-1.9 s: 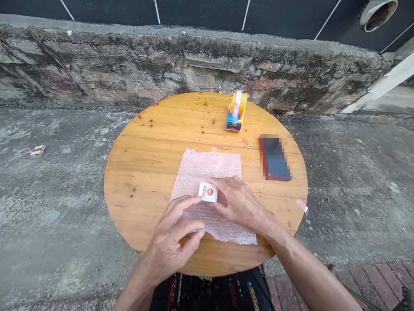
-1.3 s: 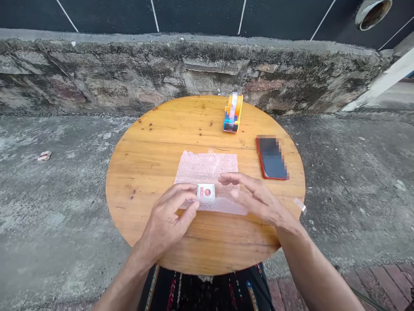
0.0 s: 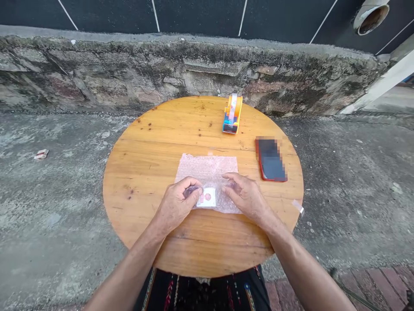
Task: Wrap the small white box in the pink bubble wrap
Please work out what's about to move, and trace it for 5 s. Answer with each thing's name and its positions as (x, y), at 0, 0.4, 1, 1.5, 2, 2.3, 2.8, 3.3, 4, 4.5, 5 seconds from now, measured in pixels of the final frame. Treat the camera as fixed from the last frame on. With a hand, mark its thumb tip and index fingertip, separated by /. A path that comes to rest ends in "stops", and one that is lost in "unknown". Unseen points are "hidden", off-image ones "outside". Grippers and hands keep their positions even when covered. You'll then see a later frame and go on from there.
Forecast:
pink bubble wrap sheet: (208, 184) (209, 184) (206, 185) (208, 184) (208, 184) (208, 184) (209, 183) (211, 183) (214, 182) stops
left hand: (200, 190)/(201, 192) (202, 189)/(203, 185) (178, 186)/(179, 181) (169, 227)/(171, 218) (184, 198)/(180, 198) (193, 196)/(184, 199) (191, 195)/(190, 196) (196, 193)/(196, 193) (200, 194)/(196, 196) (205, 196)/(201, 200) (196, 207)/(211, 207)
right hand: (225, 187)/(222, 177) (224, 200)/(214, 194) (210, 208)/(203, 202) (210, 207)/(206, 204) (210, 207)/(208, 206) (210, 206)/(208, 206) (210, 205)/(208, 206) (211, 205)/(204, 202) (210, 204)/(204, 203) (208, 207)/(207, 204) (211, 206)/(209, 205)

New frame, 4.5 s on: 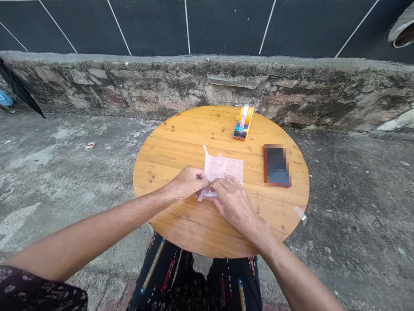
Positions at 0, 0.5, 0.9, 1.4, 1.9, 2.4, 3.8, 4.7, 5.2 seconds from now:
left hand: (210, 185)/(206, 188) (201, 191)/(214, 194) (204, 197)/(217, 193) (207, 199)/(217, 193) (208, 199)/(216, 195) (211, 199)/(219, 195) (212, 201)/(213, 203) (210, 200)/(216, 203) (209, 200)/(220, 194)
right hand: (211, 195)/(211, 193) (214, 195)/(212, 193) (214, 194)/(212, 189) (217, 194)/(212, 188) (240, 205)/(237, 197) (229, 187)/(224, 182) (236, 196)/(244, 195) (221, 186)/(220, 191) (219, 190)/(216, 192)

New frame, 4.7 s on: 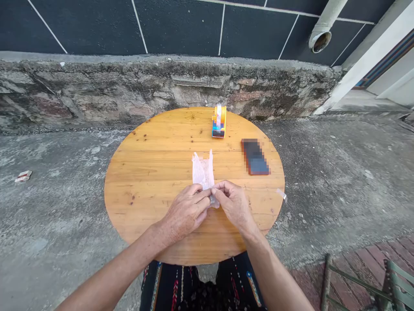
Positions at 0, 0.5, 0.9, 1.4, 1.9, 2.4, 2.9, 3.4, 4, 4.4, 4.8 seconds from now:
left hand: (204, 205)/(210, 206) (203, 205)/(213, 197) (204, 202)/(210, 201) (202, 203)/(211, 202) (200, 206)/(209, 206) (197, 200)/(204, 194) (203, 189)/(210, 186) (201, 188)/(207, 184) (200, 187)/(208, 183) (202, 211)/(206, 188) (201, 210)/(208, 193)
right hand: (213, 188)/(212, 194) (211, 193)/(208, 196) (210, 192)/(207, 195) (211, 195)/(203, 195) (210, 202)/(201, 198) (211, 203)/(202, 197) (210, 204)/(201, 197) (210, 202)/(201, 196) (209, 203)/(201, 195) (209, 204)/(203, 195) (209, 203)/(206, 190)

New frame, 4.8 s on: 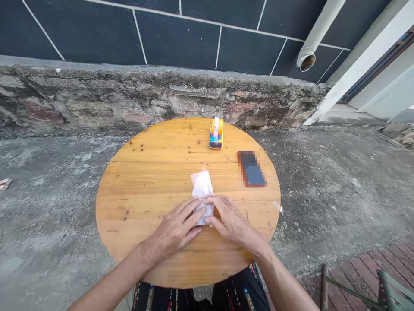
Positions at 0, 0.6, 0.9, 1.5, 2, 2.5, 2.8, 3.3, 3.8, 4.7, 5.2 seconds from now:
pink bubble wrap sheet: (203, 196) (204, 195) (204, 197) (206, 208) (205, 207) (204, 203) (203, 203) (202, 207) (206, 207) stops
left hand: (199, 225)/(206, 208) (200, 221)/(207, 210) (201, 221)/(211, 212) (199, 221)/(208, 215) (202, 217)/(208, 211) (204, 207)/(205, 199) (202, 198)/(200, 203) (199, 201)/(198, 202) (200, 206)/(203, 202) stops
right hand: (207, 219)/(204, 205) (207, 217)/(204, 201) (208, 219)/(204, 204) (210, 210)/(204, 213) (206, 226)/(204, 207) (205, 210)/(205, 199) (204, 202)/(206, 198) (204, 203)/(207, 204) (213, 192)/(209, 195) (207, 186)/(200, 189) (205, 184)/(198, 186)

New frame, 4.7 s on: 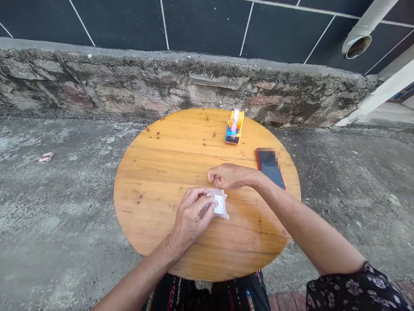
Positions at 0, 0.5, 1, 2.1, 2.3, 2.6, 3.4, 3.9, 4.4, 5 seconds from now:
small white box with red logo: (216, 205) (216, 204) (215, 207) (214, 207) (214, 207) (215, 205) (216, 198) (217, 192) stops
pink bubble wrap sheet: (217, 205) (218, 204) (217, 207) (215, 208) (214, 207) (216, 206) (216, 200) (217, 194) stops
left hand: (211, 203)/(215, 200) (213, 204)/(217, 199) (213, 205)/(215, 199) (213, 205)/(213, 201) (213, 204)/(213, 201) (211, 209)/(211, 201) (211, 209)/(208, 193) (212, 203)/(209, 185) stops
right hand: (220, 183)/(212, 184) (219, 181)/(211, 181) (218, 188)/(208, 187) (226, 206)/(211, 196) (228, 209)/(212, 196) (239, 214)/(230, 196) (226, 210)/(228, 187) (224, 203)/(229, 178) (221, 200)/(223, 176) (223, 201)/(222, 179)

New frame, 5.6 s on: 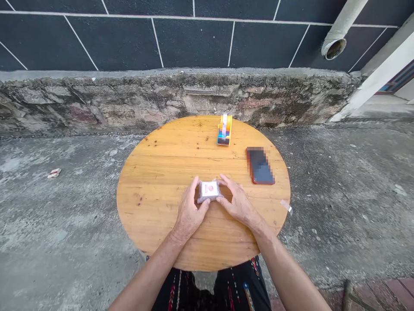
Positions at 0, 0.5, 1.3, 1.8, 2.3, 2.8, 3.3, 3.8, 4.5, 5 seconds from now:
left hand: (207, 199)/(197, 177) (196, 202)/(199, 196) (198, 203)/(203, 197) (198, 199)/(201, 196) (198, 200)/(200, 192) (198, 200)/(204, 188) (196, 203)/(201, 191) (199, 203)/(202, 193) stops
right hand: (220, 197)/(219, 174) (226, 201)/(224, 190) (224, 197)/(221, 189) (221, 198)/(218, 194) (222, 197)/(217, 189) (221, 197)/(214, 188) (223, 201)/(216, 189) (220, 201)/(216, 192) stops

